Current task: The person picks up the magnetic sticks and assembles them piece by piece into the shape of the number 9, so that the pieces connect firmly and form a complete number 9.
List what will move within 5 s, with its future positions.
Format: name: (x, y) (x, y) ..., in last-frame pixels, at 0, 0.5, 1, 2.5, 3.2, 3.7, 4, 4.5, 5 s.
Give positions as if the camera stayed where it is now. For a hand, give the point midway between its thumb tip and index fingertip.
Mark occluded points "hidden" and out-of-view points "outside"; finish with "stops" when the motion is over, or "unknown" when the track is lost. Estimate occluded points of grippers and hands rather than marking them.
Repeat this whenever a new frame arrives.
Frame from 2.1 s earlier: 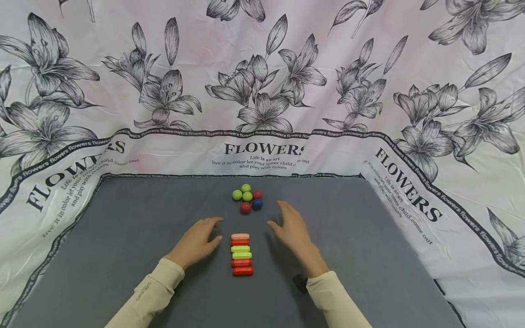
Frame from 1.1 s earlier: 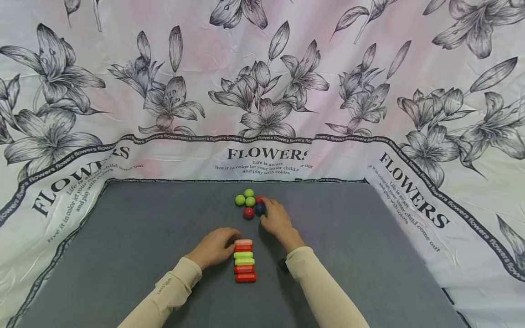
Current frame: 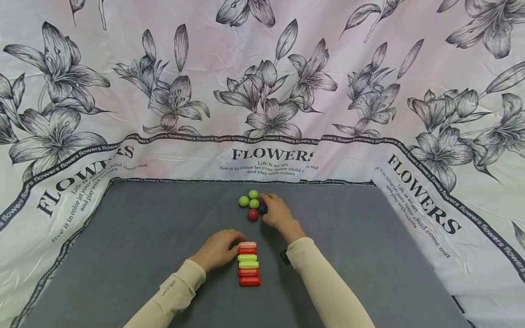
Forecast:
blue magnetic ball: (262, 209) (263, 210) (262, 210) (263, 213) (267, 224) (266, 228) (263, 231) (260, 234) (264, 237)
pink magnetic stick: (247, 244) (247, 244) (248, 245) (246, 245) (244, 242) (244, 234) (244, 234) (245, 237) (250, 237)
right hand: (267, 204) (266, 205) (264, 207) (266, 213) (268, 223) (263, 229) (261, 231) (258, 235) (257, 237)

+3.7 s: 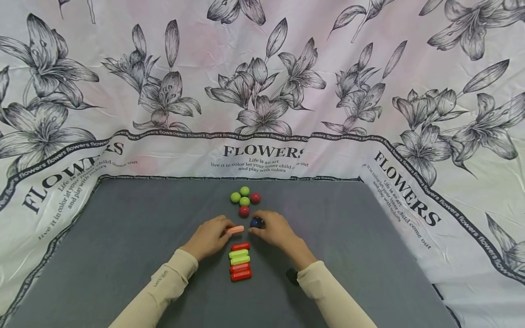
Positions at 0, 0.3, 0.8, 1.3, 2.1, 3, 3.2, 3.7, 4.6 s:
blue magnetic ball: (257, 223) (254, 225) (251, 228) (255, 231) (263, 229) (265, 229) (266, 228) (266, 229) (264, 222)
pink magnetic stick: (235, 230) (235, 229) (236, 232) (241, 232) (249, 230) (251, 228) (252, 228) (252, 228) (249, 222)
green magnetic ball: (235, 197) (235, 197) (235, 197) (235, 197) (235, 197) (236, 198) (236, 198) (236, 199) (225, 211)
left hand: (240, 231) (240, 231) (241, 233) (245, 233) (233, 190) (241, 194) (243, 195) (242, 197) (231, 210)

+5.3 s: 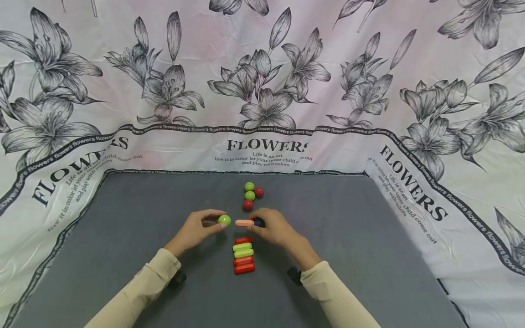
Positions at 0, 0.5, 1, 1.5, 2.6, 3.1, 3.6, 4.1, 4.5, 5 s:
red magnetic stick: (244, 241) (244, 241) (244, 241) (244, 241) (244, 241) (244, 241) (246, 240) (244, 240) (222, 246) (214, 245)
left hand: (230, 219) (234, 220) (233, 221) (237, 223) (242, 240) (244, 239) (250, 238) (247, 238) (227, 244) (218, 243)
right hand: (252, 224) (251, 226) (251, 226) (250, 227) (249, 227) (247, 226) (244, 218) (238, 219) (234, 224) (231, 227)

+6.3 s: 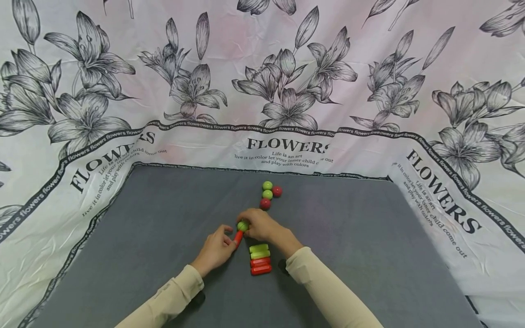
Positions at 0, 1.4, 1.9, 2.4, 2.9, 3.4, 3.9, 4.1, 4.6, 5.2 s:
red magnetic ball: (265, 204) (265, 204) (265, 203) (265, 203) (265, 204) (265, 209) (256, 238) (250, 250) (245, 256) (241, 257)
green magnetic ball: (267, 194) (267, 194) (266, 194) (257, 197) stops
right hand: (246, 228) (266, 197) (270, 199) (268, 202) (267, 203) (267, 208) (256, 238) (252, 250) (246, 255) (243, 257)

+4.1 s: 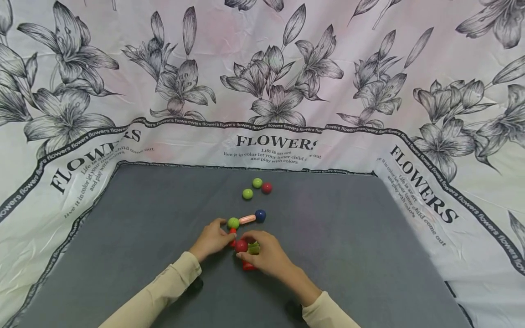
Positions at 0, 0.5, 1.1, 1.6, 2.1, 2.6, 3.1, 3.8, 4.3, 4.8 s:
red magnetic ball: (241, 246) (236, 252) (233, 254) (228, 252) (228, 252) (227, 252) (227, 252) (227, 249) hidden hidden
right hand: (243, 246) (238, 252) (234, 253) (254, 238) (257, 241) (254, 243) (254, 242) (254, 241) (251, 241) (247, 242)

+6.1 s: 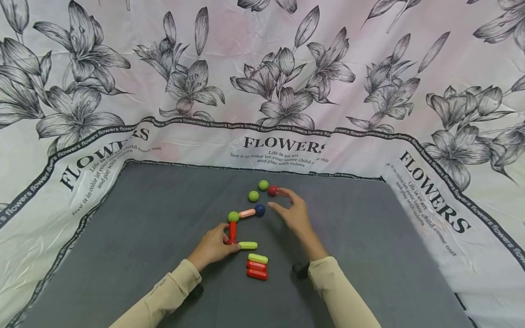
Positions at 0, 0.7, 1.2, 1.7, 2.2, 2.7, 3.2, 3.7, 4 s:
red magnetic ball: (272, 190) (272, 190) (272, 190) (272, 191) (277, 202) (267, 219) (266, 233) (262, 238) (260, 238)
left hand: (238, 235) (238, 234) (238, 234) (238, 235) (235, 227) (256, 232) (254, 242) stops
right hand: (277, 196) (278, 189) (276, 190) (276, 189) (281, 201) (270, 219) (269, 232) (265, 237) (264, 238)

